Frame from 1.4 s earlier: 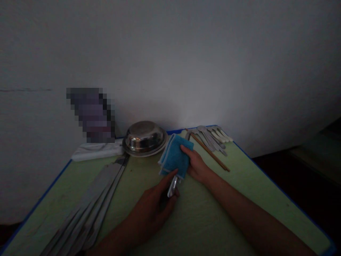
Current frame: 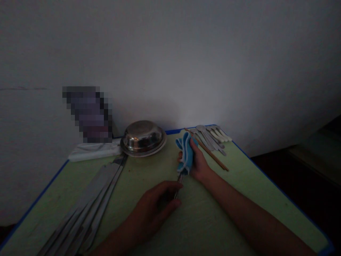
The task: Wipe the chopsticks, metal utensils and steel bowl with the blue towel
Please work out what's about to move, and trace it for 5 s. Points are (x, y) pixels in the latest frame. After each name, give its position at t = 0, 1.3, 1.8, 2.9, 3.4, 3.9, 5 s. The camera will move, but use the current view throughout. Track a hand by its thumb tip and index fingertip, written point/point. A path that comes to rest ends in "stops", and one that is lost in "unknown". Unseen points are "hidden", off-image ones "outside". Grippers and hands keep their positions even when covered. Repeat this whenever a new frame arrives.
blue towel: (186, 152) (173, 159) (186, 153) hidden (180, 154) hidden (172, 152)
metal table knife: (180, 178) (168, 182) (171, 177) (176, 177) (173, 178) (179, 174) (164, 169)
left hand: (177, 201)/(182, 190) (168, 191)/(172, 189) (168, 186)/(172, 176) (169, 191)/(173, 181) (167, 189)/(171, 179) (169, 194)/(173, 184) (158, 171)/(161, 190)
right hand: (188, 140)/(183, 146) (177, 148)/(174, 146) (195, 140)/(183, 141) unknown

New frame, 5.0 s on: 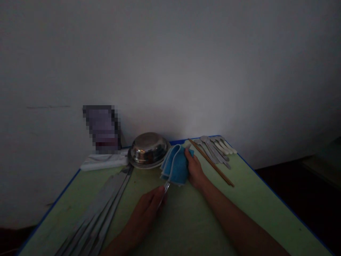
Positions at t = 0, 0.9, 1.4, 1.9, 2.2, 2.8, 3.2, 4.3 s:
blue towel: (176, 164) (187, 160) (187, 161) (183, 160) (176, 163) (179, 160) (186, 156) hidden
metal table knife: (168, 183) (176, 184) (175, 185) (175, 179) (169, 183) (172, 180) (179, 187) (178, 185)
left hand: (163, 186)/(165, 205) (171, 200)/(172, 211) (172, 201)/(176, 205) (169, 193)/(173, 199) (167, 191)/(171, 195) (169, 194)/(174, 197) (174, 215)/(180, 215) (172, 214)/(178, 205)

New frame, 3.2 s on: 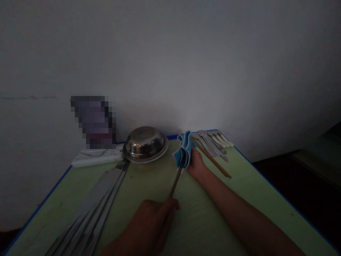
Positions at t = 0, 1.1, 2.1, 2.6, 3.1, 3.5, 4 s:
blue towel: (184, 150) hidden (166, 160) (167, 159) (164, 161) (179, 148) (170, 153)
metal table knife: (176, 180) (176, 178) (178, 137) (179, 137) (176, 136) (173, 178) (166, 177)
left hand: (172, 207)/(178, 207) (170, 205)/(177, 197) (167, 186)/(165, 201) (168, 187)/(165, 204) (166, 184)/(164, 201) (168, 196)/(163, 212) (166, 189)/(171, 193)

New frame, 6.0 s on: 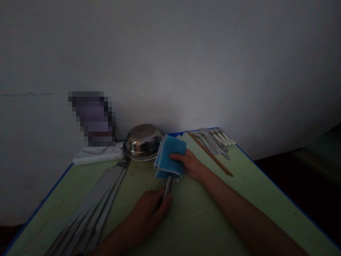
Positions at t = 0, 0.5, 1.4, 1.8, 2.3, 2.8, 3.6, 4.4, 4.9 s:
blue towel: (170, 156) (171, 156) (192, 150) (197, 149) (203, 148) (201, 152) (191, 153) (187, 152) (185, 153)
metal table knife: (169, 182) (168, 182) (175, 183) (163, 189) (182, 181) (181, 178) (174, 179) (174, 183) (175, 185)
left hand: (173, 195)/(171, 210) (172, 192)/(169, 208) (173, 203)/(170, 218) (170, 192)/(168, 208) (173, 204)/(176, 199) (170, 203)/(178, 185) (168, 193)/(172, 177) (180, 203)/(180, 213) (174, 199)/(172, 227)
right hand: (171, 156)/(169, 149) (180, 145)/(173, 145) (186, 140)/(188, 147) unknown

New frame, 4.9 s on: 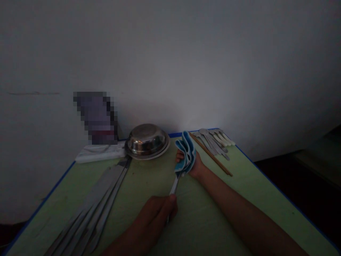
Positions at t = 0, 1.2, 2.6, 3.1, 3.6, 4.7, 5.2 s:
blue towel: (185, 153) (184, 151) hidden hidden (174, 152) (185, 149) (178, 150)
left hand: (175, 196)/(173, 223) (177, 200)/(175, 189) (176, 206)/(180, 193) (176, 205)/(180, 192) (177, 200)/(181, 201) (181, 212)/(186, 213) (178, 201)/(181, 208)

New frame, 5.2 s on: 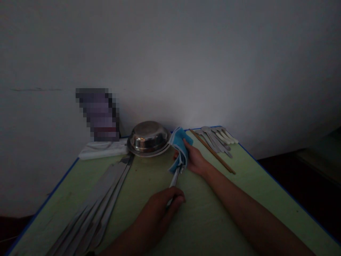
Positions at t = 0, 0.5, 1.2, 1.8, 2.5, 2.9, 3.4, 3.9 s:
metal table knife: (176, 175) (182, 177) (181, 177) (181, 177) (179, 176) (174, 172) (178, 172) (170, 170)
left hand: (181, 198)/(184, 205) (184, 207)/(185, 213) (183, 205)/(184, 210) (184, 210)/(184, 217) (183, 206)/(185, 214) (176, 189)/(176, 186) (177, 184)/(178, 200) (171, 179)/(172, 192)
right hand: (183, 140)/(179, 149) (192, 137)/(184, 141) (192, 137)/(180, 138) (190, 137)/(182, 140) (191, 136)/(182, 140) (185, 139)/(180, 141) unknown

